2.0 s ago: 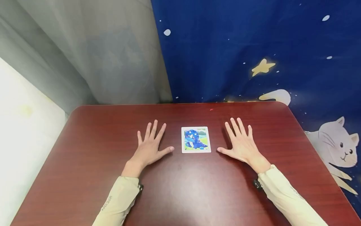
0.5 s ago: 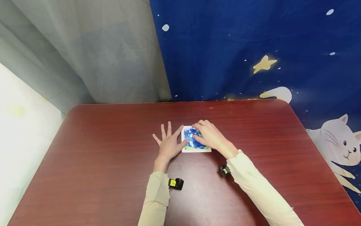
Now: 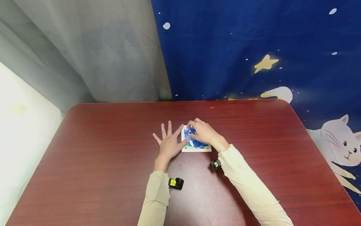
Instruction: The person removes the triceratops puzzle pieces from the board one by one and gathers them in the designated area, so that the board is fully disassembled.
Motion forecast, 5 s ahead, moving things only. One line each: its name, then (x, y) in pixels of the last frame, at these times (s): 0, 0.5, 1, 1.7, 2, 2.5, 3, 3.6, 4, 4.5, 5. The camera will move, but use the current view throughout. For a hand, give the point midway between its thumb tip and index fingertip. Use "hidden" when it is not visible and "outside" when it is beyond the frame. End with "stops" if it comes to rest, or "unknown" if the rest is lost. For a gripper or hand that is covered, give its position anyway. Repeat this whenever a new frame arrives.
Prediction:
blue and white corner puzzle piece: (188, 131) (188, 131) (188, 131) (188, 131) (188, 131) (187, 131) (188, 129) (215, 125) (215, 125) stops
right hand: (185, 133) (186, 132) (185, 132) (185, 132) (185, 132) (184, 131) (186, 129) (213, 125) stops

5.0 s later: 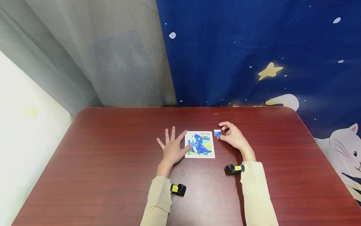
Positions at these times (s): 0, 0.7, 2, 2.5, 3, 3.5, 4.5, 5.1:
blue and white edge puzzle piece: (199, 137) (199, 137) (199, 136) (198, 136) (198, 136) (208, 130) (227, 130) (227, 131)
right hand: (218, 131) (193, 139) (193, 138) (194, 137) (196, 136) (208, 130) (228, 130) (228, 132)

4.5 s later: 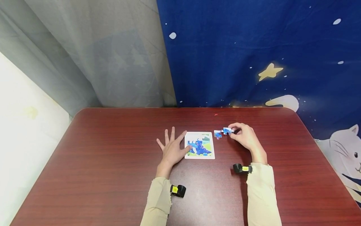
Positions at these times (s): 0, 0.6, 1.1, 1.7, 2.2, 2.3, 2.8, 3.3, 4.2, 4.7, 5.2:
right hand: (228, 131) (228, 133) (228, 134) (224, 128) (203, 137) stops

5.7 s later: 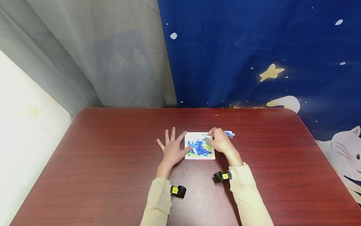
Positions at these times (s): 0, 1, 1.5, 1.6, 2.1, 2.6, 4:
green and teal corner puzzle piece: (206, 138) (206, 137) (214, 134) (219, 133) (237, 133) (240, 135) (239, 135)
right hand: (205, 138) (205, 137) (215, 134) (220, 133) (237, 134) (241, 135) unknown

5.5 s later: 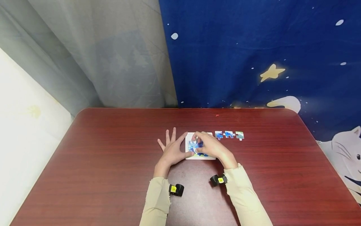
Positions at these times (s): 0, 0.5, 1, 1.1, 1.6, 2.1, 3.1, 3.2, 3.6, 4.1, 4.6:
light blue edge puzzle piece: (193, 145) (193, 145) (192, 144) (192, 144) (208, 135) (224, 141) (222, 145) stops
right hand: (191, 146) (191, 145) (191, 143) (192, 143) (209, 135) (224, 141) (222, 144) (222, 144) (222, 144) (223, 142) (223, 139)

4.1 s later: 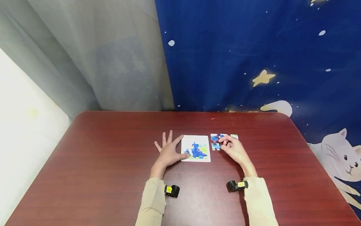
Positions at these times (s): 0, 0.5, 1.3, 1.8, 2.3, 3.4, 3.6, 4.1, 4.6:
dark blue puzzle piece: (196, 148) (196, 148) (196, 148) (196, 147) (195, 147) (195, 147) (196, 147) (207, 141) (221, 139)
right hand: (218, 144) (218, 141) (193, 149) (193, 149) (193, 149) (194, 148) (195, 148) (205, 142) (221, 140)

